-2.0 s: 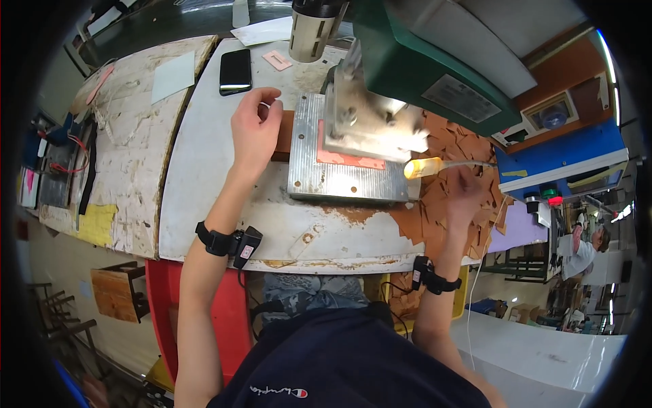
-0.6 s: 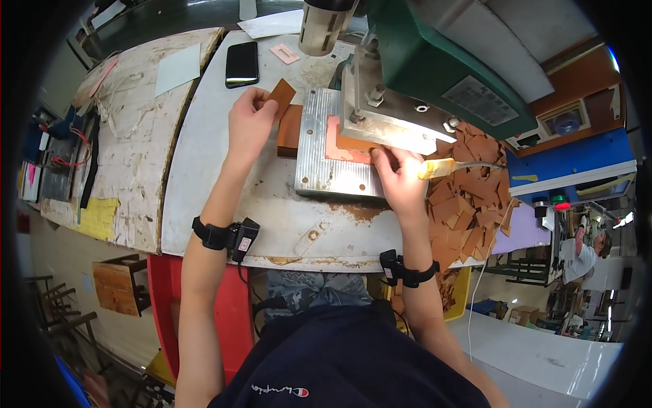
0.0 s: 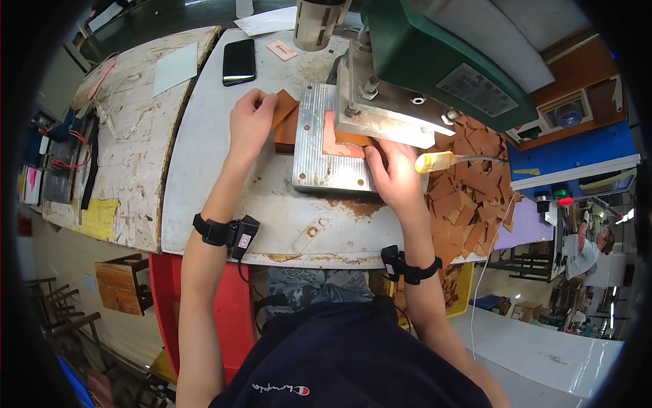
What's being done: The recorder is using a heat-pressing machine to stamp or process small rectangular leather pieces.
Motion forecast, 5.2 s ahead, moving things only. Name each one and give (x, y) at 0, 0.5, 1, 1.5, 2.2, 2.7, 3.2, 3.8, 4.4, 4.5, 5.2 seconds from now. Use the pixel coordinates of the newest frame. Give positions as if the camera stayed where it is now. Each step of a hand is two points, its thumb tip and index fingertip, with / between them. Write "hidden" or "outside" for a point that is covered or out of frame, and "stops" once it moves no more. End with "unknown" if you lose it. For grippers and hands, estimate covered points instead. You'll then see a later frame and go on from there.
brown leather rectangle: (284, 105) (286, 108) (276, 120) (290, 116) (290, 116) (290, 116) hidden hidden hidden hidden hidden
brown leather rectangle: (352, 138) (352, 137) (350, 140) (350, 140) (350, 140) (314, 131) (278, 123) (288, 128) stops
brown leather rectangle: hidden hidden hidden hidden hidden (358, 141) (357, 142) (356, 141) (355, 140) (351, 137) (281, 87)
left hand: (273, 96)/(269, 107) (274, 97)/(270, 108) (279, 109)/(270, 119) (277, 107)/(269, 116) (300, 97)/(298, 105) (339, 117)/(348, 108) (266, 100)/(274, 101) (283, 104)/(280, 98) (323, 107)/(329, 102) (327, 108)/(334, 104) (286, 100)/(287, 88)
right hand: (373, 148)/(375, 138) (343, 161)/(344, 134) (443, 178)/(439, 173) (453, 177)/(466, 178) (453, 164)/(452, 156) (374, 151)/(374, 138) (442, 163)/(441, 163) (472, 167)/(470, 171) (398, 145)/(401, 138) (394, 145)/(397, 139) (377, 153)/(381, 141)

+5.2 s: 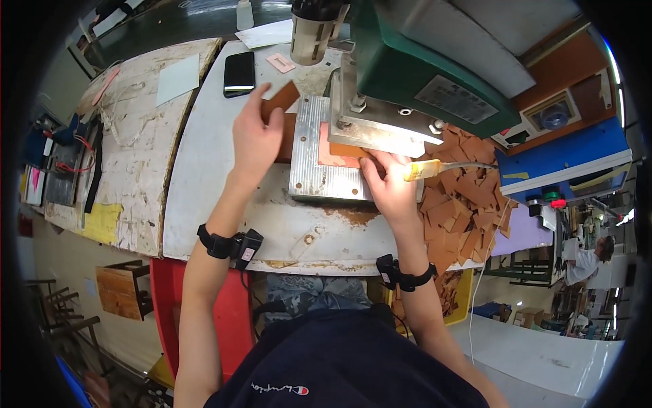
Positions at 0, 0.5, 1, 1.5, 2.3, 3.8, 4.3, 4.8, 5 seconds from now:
brown leather rectangle: (281, 100) (277, 107) (280, 118) (287, 133) (287, 133) hidden hidden hidden hidden
brown leather rectangle: (347, 151) (353, 151) (350, 151) hidden hidden (290, 132) stops
brown leather rectangle: hidden hidden hidden hidden hidden hidden hidden (356, 152) (346, 141)
left hand: (287, 112)/(287, 100) (269, 110)/(268, 113) (272, 113)/(268, 121) (275, 119)/(268, 128) (281, 122)/(275, 127) (283, 114)/(280, 107) (289, 117)/(297, 101) (310, 110)/(316, 102) (343, 134)/(350, 133)
right hand: (373, 163)/(377, 152) (348, 176)/(345, 152) (353, 170)/(357, 146) (447, 170)/(446, 158) (469, 161)/(472, 150) (447, 171)/(456, 168) (462, 160)/(464, 149) (407, 151)/(411, 145) (391, 150)/(392, 141)

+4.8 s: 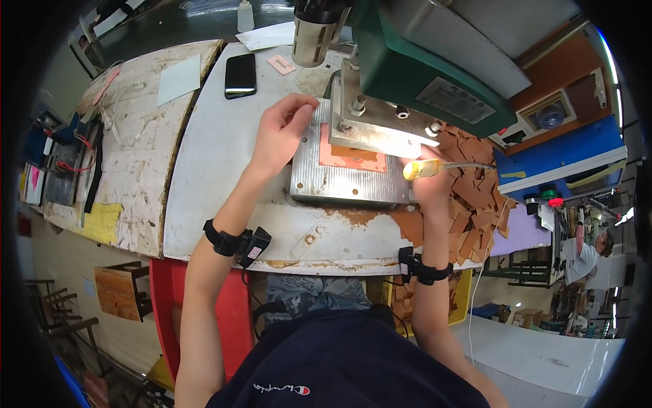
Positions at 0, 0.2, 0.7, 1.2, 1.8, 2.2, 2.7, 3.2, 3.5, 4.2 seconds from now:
brown leather rectangle: (354, 153) (344, 141) (313, 108) (277, 109) (285, 136) (286, 143) (286, 143) (286, 143) hidden hidden
brown leather rectangle: hidden (359, 154) (349, 151) (355, 152) hidden hidden hidden (280, 116) (281, 129) (281, 143)
left hand: (307, 111)/(314, 103) (340, 134)/(347, 133) (304, 115)/(294, 121) (271, 106)/(268, 107) (279, 122)/(271, 134) (276, 114)/(267, 122) (330, 121)/(338, 119) (269, 104)/(280, 95) (274, 113)/(279, 106) (276, 112)/(276, 101)
right hand: (404, 151)/(407, 145) (387, 150)/(389, 141) (367, 157)/(366, 151) (429, 176)/(426, 169) (451, 167)/(458, 164) (477, 167)/(478, 160) (386, 159)/(385, 150) (412, 174)/(407, 166) (446, 173)/(446, 168) (456, 163)/(461, 151)

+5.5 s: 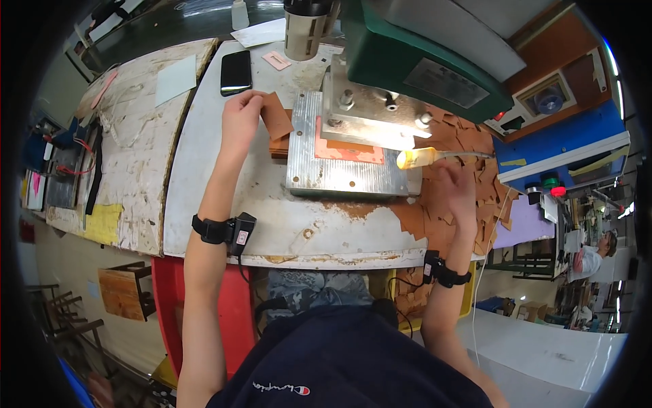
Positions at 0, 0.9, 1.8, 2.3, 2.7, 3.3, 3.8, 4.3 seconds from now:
brown leather rectangle: (275, 115) (283, 133) (283, 133) (283, 133) hidden hidden hidden hidden
brown leather rectangle: (350, 146) hidden (307, 100) (271, 120) (279, 123) (284, 134) stops
left hand: (259, 99)/(266, 98) (277, 113)/(272, 102) (297, 105)/(301, 97) (260, 99)/(273, 99) (266, 102)/(278, 102) (272, 110)/(274, 105) (282, 116)/(283, 103) (296, 106)/(300, 97)
right hand: (441, 170)/(440, 168) (460, 156)/(465, 159) (372, 149)/(371, 144) (383, 167)/(379, 150) (343, 165)/(340, 143) (449, 174)/(451, 164) (460, 170)/(459, 167) (432, 158)/(431, 148)

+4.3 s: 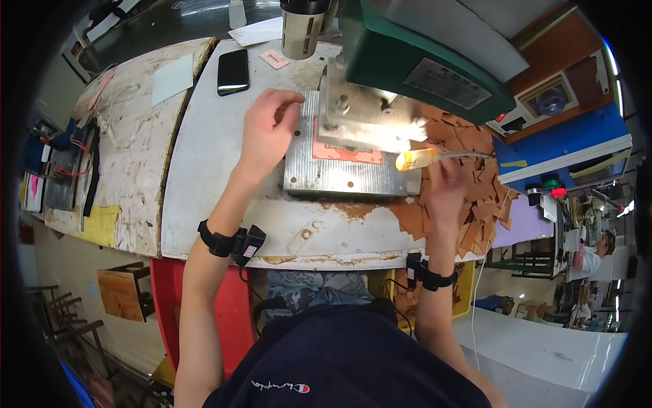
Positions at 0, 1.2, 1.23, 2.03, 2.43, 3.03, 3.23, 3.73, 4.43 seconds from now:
brown leather rectangle: (348, 148) (268, 120) (268, 121) (279, 136) (279, 136) (279, 136) (279, 136) hidden hidden
brown leather rectangle: hidden (348, 146) (348, 146) (348, 146) (348, 146) (298, 91) (267, 111) (270, 122) (270, 122)
brown leather rectangle: hidden hidden hidden hidden hidden (347, 145) (273, 132) stops
left hand: (292, 106)/(297, 96) (253, 100)/(263, 91) (255, 100)/(264, 90) (272, 107)/(270, 95) (304, 111)/(310, 106) (277, 104)/(283, 87) (247, 95)/(258, 87) (268, 108)/(273, 99) (290, 106)/(294, 96)
right hand: (431, 157)/(429, 147) (434, 165)/(429, 161) (440, 164)/(436, 159) (460, 158)/(462, 158) (417, 149)/(416, 143) (394, 161)/(389, 149) (424, 169)/(421, 162) (441, 159)/(444, 147) (448, 150)/(449, 145)

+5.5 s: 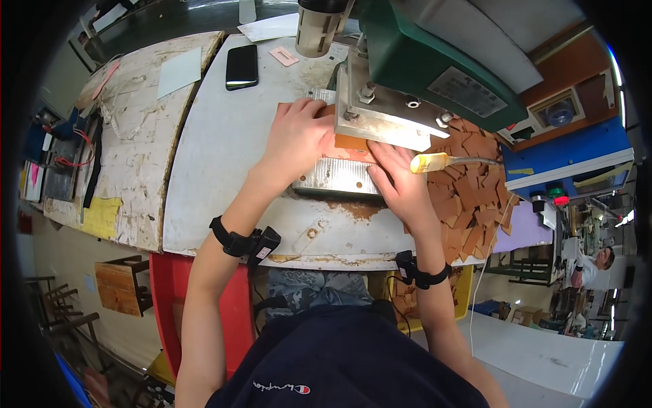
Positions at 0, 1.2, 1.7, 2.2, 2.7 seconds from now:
brown leather rectangle: (352, 144) hidden (358, 146) (327, 122) (295, 100)
left hand: (333, 133)/(334, 122) (281, 116)/(271, 121) (299, 99)/(299, 97) (351, 145)/(354, 139) (285, 99)/(275, 103)
right hand: (375, 166)/(374, 145) (442, 147)/(442, 140) (436, 148)/(435, 142) (406, 144)/(404, 139) (378, 153)/(377, 143)

